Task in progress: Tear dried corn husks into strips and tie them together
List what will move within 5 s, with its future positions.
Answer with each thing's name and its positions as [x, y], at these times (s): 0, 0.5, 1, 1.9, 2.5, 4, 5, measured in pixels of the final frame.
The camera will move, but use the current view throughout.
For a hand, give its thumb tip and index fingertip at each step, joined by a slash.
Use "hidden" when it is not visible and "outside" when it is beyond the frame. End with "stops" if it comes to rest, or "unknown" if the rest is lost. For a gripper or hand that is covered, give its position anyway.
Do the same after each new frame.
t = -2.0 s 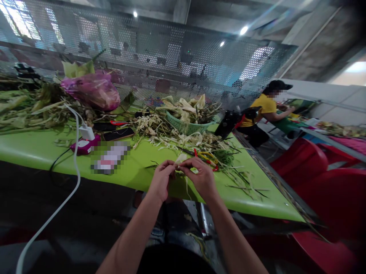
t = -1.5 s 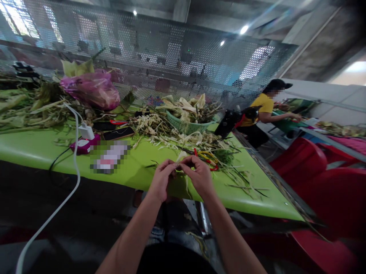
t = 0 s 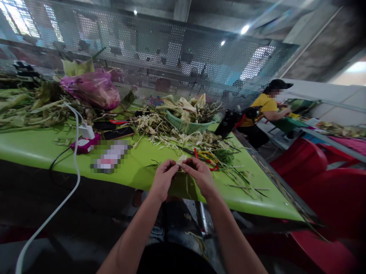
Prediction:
red and yellow scissors: [205, 158] [205, 158] [205, 158] [202, 158] [202, 158] [253, 163] [210, 182]
left hand: [181, 165]/[178, 168] [183, 165]/[182, 164] [183, 164]/[181, 165] [179, 160]/[177, 161] [178, 160]/[176, 161] [176, 158]/[173, 159] [174, 156]/[172, 158]
right hand: [182, 164]/[182, 165] [186, 163]/[188, 163] [190, 162]/[191, 161] [214, 158]/[209, 155] [215, 161]/[210, 157] [254, 165]/[238, 163] [203, 185]/[198, 176]

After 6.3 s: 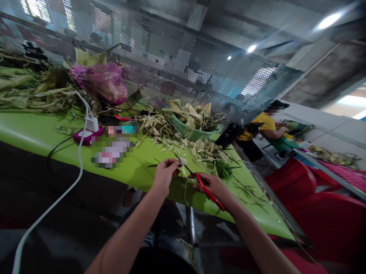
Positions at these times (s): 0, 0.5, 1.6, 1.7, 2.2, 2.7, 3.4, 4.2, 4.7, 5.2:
pale corn husk strip bundle: [184, 167] [185, 171] [196, 175] [195, 177] [194, 178] [196, 169] [197, 164] [199, 162] [202, 163] [199, 166]
red and yellow scissors: [201, 183] [206, 168] [228, 170] stops
small corn husk offcut: hidden hidden hidden hidden hidden hidden [188, 159] [191, 155] [180, 156] [171, 156]
left hand: [182, 161]/[179, 164] [181, 161]/[179, 163] [196, 172]/[194, 171] [192, 174]/[193, 171] [187, 180]/[188, 178] [187, 170]/[191, 167] [188, 167]/[186, 161] [194, 163]/[195, 162] [170, 155]/[167, 153] [198, 169]/[198, 168]
right hand: [192, 185]/[188, 179] [203, 170]/[203, 162] [202, 174]/[199, 175] [205, 174]/[203, 176] [205, 177]/[203, 179] [203, 175]/[202, 173] [200, 162]/[200, 160] [203, 160]/[202, 159] [207, 160]/[207, 158] [205, 161]/[204, 160]

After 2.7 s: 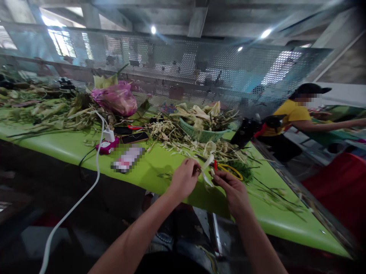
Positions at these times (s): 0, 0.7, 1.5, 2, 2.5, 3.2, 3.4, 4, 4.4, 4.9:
pale corn husk strip bundle: [206, 170] [206, 166] [208, 163] [211, 165] [207, 167] stops
small corn husk offcut: hidden [196, 161] [197, 157] [187, 158] [178, 159] stops
left hand: [197, 172]/[200, 169] [198, 170]/[195, 164] [203, 165]/[204, 164] [179, 158]/[177, 157] [207, 171]/[208, 169] [205, 171]/[204, 170] [204, 170]/[203, 170] [204, 169]/[203, 170] [203, 170]/[202, 174] [207, 172]/[205, 174]
right hand: [214, 176]/[213, 175] [209, 164]/[209, 162] [211, 162]/[211, 160] [216, 161]/[216, 159] [213, 162]/[213, 161] [207, 169]/[207, 172] [207, 170]/[207, 173] [207, 173]/[208, 176] [209, 171]/[208, 173] [213, 168]/[211, 169]

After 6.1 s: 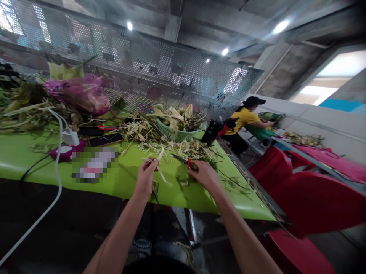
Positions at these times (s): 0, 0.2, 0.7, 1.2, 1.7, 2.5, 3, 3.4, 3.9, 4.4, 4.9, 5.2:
pale corn husk strip bundle: [158, 163] [158, 163] [157, 164] [156, 164] [154, 162] [167, 157] [178, 155] [179, 151] [177, 152] [177, 152] [172, 150] [177, 152]
red and yellow scissors: [190, 164] [191, 163] [198, 163] [181, 173] [188, 177] stops
thin tying strand: hidden hidden hidden hidden hidden [191, 166] [197, 152] [189, 147] [184, 154] [178, 156] [183, 151] [181, 154]
left hand: [158, 161]/[157, 161] [157, 161]/[157, 161] [156, 161]/[155, 161] [155, 160]/[154, 161] [154, 160]/[152, 161] [167, 154]/[165, 154] [178, 153]/[177, 154] [179, 151]/[178, 151] [176, 152]/[174, 153] [177, 153]/[174, 154] [172, 149]/[170, 151] [178, 153]/[175, 154]
right hand: [191, 170]/[190, 163] [194, 170]/[193, 164] [200, 169]/[198, 163] [185, 180]/[182, 173] [199, 165]/[194, 164] [194, 166]/[191, 166] [197, 149]/[198, 149] [190, 146]/[191, 146] [187, 153]/[186, 154] [181, 157]/[178, 154] [187, 150]/[188, 151] [184, 151]/[184, 153]

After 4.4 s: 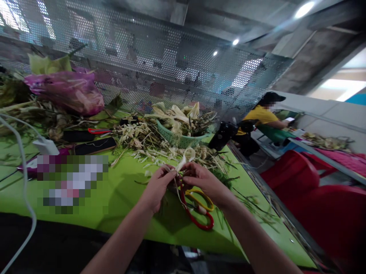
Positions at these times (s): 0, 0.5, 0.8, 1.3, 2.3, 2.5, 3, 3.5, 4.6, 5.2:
pale corn husk strip bundle: [179, 169] [172, 166] [179, 169] [181, 173] [174, 178] [179, 183] [178, 171] [180, 181] [181, 174] [187, 171]
thin tying strand: [180, 174] [187, 168] [184, 171] [187, 176] [187, 175] [187, 175] [182, 178] hidden [181, 177] hidden
left hand: [178, 171]/[175, 171] [172, 166]/[170, 167] [180, 171]/[176, 171] [181, 174]/[178, 175] [179, 179]/[179, 181] [186, 187]/[188, 188] [178, 171]/[174, 170] [181, 184]/[184, 185] [180, 173]/[177, 173] [183, 185]/[188, 175]
right hand: [184, 177]/[180, 171] [193, 166]/[193, 167] [188, 168]/[188, 170] [193, 174]/[191, 176] [185, 182]/[182, 184] [191, 175]/[189, 177] [186, 177]/[186, 179] [189, 181]/[183, 181] [184, 178]/[183, 178] [186, 176]/[183, 175]

